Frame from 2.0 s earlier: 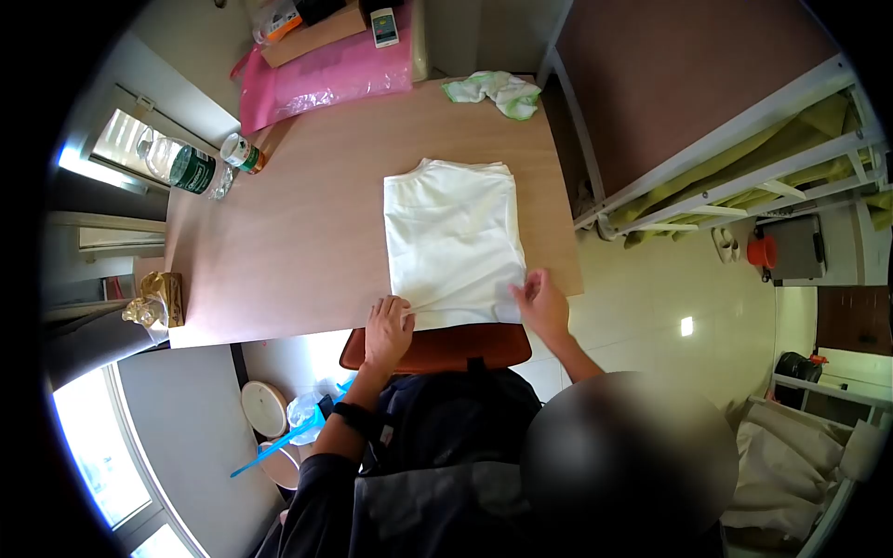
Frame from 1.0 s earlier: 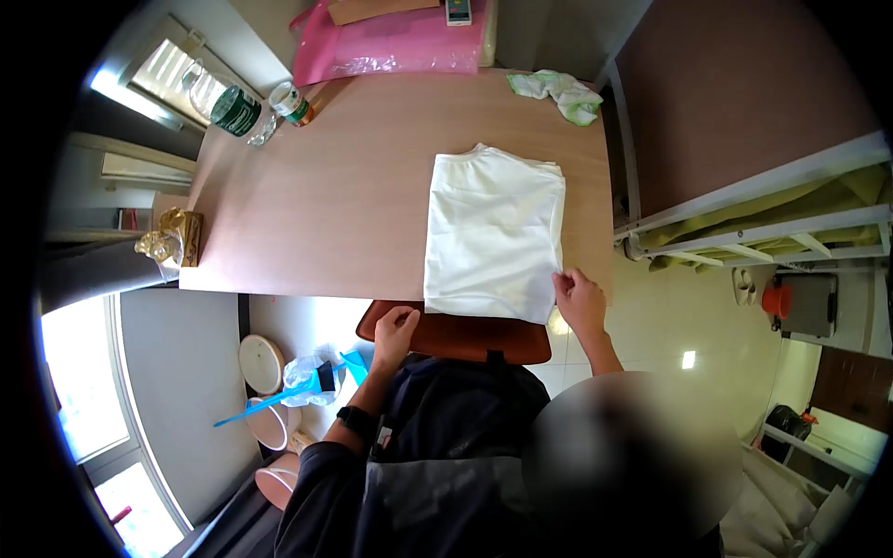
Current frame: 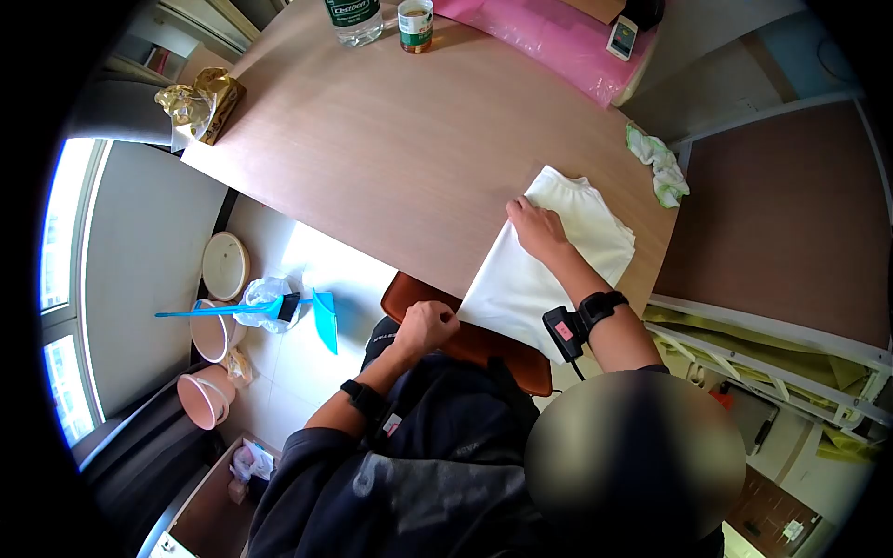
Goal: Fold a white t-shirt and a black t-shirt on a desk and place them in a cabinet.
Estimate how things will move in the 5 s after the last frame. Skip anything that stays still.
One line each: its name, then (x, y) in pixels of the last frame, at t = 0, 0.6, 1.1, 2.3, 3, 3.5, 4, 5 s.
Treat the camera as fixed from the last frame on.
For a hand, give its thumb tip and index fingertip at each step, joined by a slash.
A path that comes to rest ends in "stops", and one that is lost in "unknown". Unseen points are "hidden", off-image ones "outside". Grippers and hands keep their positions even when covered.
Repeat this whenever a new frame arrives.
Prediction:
white t-shirt: (547, 265) (554, 265) (549, 271) (549, 267) (548, 263) (543, 256) (560, 255) (557, 228)
left hand: (454, 314)/(451, 311) (485, 313)/(482, 302) (477, 316)/(482, 317) (484, 324)/(485, 326) (497, 330)/(500, 325) (507, 319)/(508, 315) (549, 311)/(549, 302) (529, 290)/(533, 254)
right hand: (516, 217)/(515, 210) (539, 255)/(552, 226) (541, 275)/(556, 248) (538, 275)/(553, 247) (550, 284)/(562, 251) (567, 279)/(581, 251) (568, 314)/(581, 294) (585, 323)/(593, 323)

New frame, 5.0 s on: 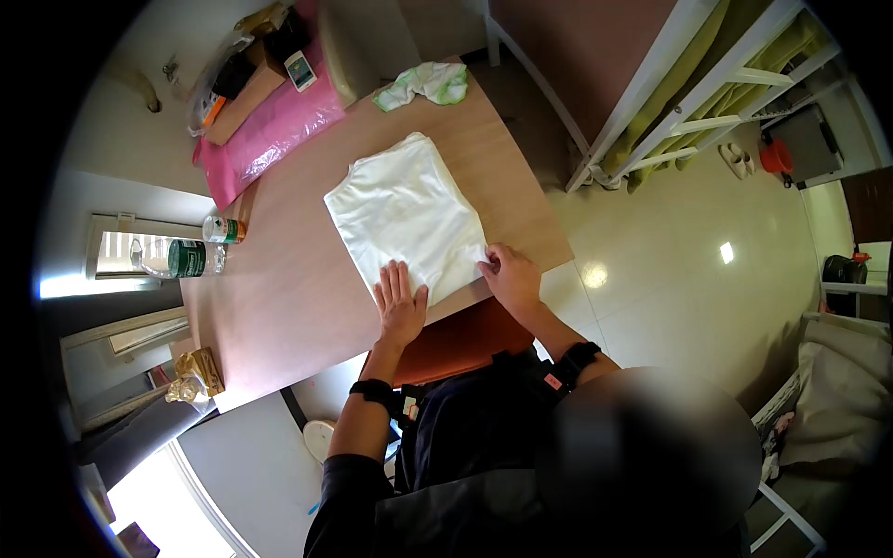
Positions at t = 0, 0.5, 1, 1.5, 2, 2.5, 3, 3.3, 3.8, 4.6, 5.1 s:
white t-shirt: (407, 220) (412, 224) (412, 230) (417, 234) (417, 234) (417, 234) (417, 234) (417, 234) (413, 239) (436, 321) (484, 527)
left hand: (423, 286)/(399, 261) (433, 293)/(405, 261) (440, 317)/(430, 290) (412, 267)/(391, 242) (391, 201)/(374, 181) (371, 201)/(346, 186) (404, 241)/(386, 219) (407, 266)/(386, 242) (409, 310)/(412, 310) (389, 377)/(405, 360) (442, 535)/(469, 516)
right hand: (482, 262)/(490, 253) (501, 261)/(507, 250) (489, 278)/(490, 273) (440, 244)/(436, 213) (438, 225)/(440, 190) (396, 155)/(402, 126) (414, 234)/(415, 204) (463, 251)/(470, 218) (476, 248)/(494, 226) (485, 351)/(476, 347) outside

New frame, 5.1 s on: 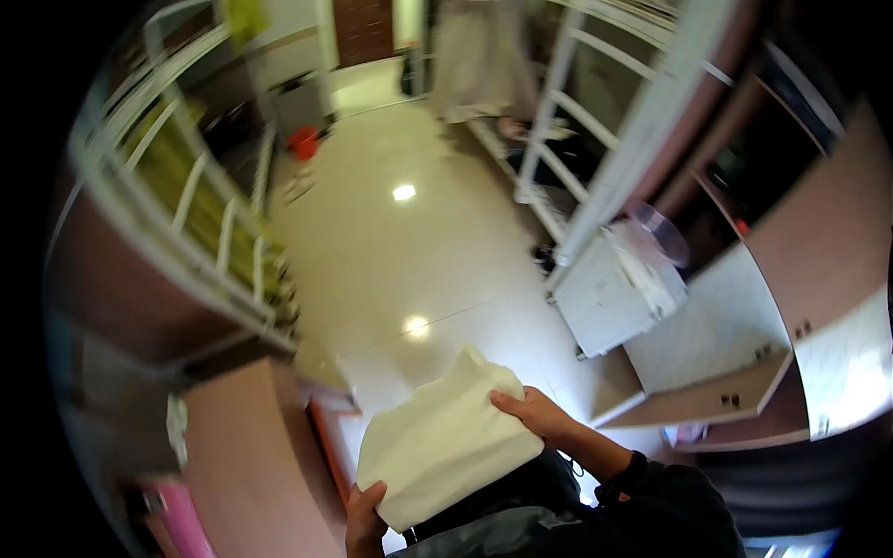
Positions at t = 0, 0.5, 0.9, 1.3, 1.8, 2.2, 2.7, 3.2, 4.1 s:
white t-shirt: (444, 441) (631, 406) (680, 439) (710, 492) (720, 463) (718, 418) (714, 400) (711, 385) (728, 403)
left hand: (377, 480)/(387, 454) (590, 373)/(594, 386) (662, 397)/(656, 409) (701, 464)/(692, 472) (699, 446)/(692, 447) (682, 427)/(678, 429) (723, 361)/(720, 360) (690, 379)/(684, 378) (682, 461)/(678, 463)
right hand: (490, 390)/(480, 400) (649, 411)/(629, 422) (665, 473)/(651, 475) (691, 527)/(683, 524) (701, 486)/(690, 494) (724, 427)/(722, 426) (746, 382)/(743, 386) (700, 400)/(703, 402) (677, 487)/(677, 486)

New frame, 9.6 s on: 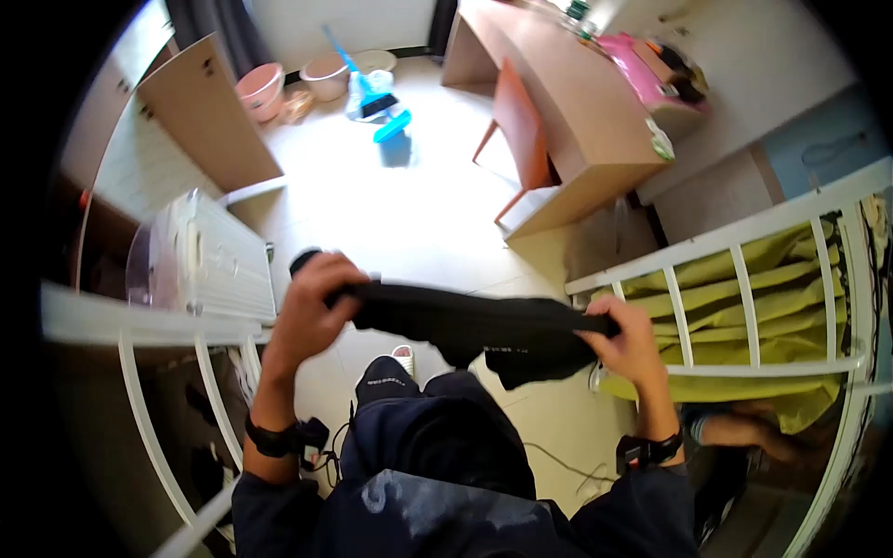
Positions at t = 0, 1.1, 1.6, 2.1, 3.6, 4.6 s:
black t-shirt with white logo: (474, 328) (596, 22) outside outside outside outside
left hand: (348, 295)/(358, 282) outside/(428, 0) outside outside outside outside
right hand: (578, 327)/(592, 310) (691, 38)/(695, 38) outside (592, 3)/(596, 3) outside outside

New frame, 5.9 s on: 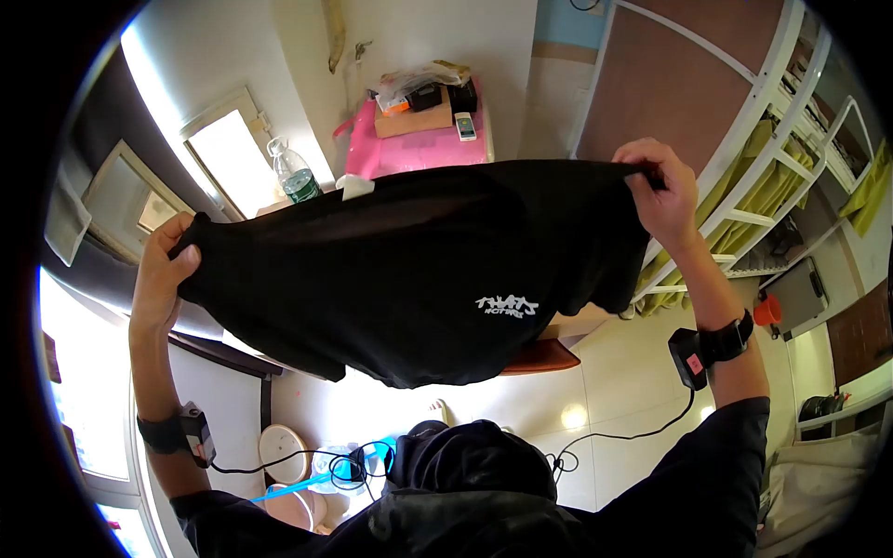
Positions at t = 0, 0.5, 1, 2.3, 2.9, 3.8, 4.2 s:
black t-shirt with white logo: (426, 272) (426, 249) (394, 202) (406, 259) (476, 306) (485, 310) (485, 310)
left hand: (197, 241)/(203, 237) (194, 203)/(202, 206) (140, 210)/(157, 197) (110, 183)/(115, 167) (355, 198)/(351, 204) (445, 209)/(438, 192) (437, 289)/(426, 268)
right hand: (616, 167)/(629, 160) (646, 96)/(644, 94) (718, 48)/(713, 40) (729, 123)/(729, 110) (593, 195)/(599, 198) (512, 211)/(516, 193) (618, 258)/(636, 246)

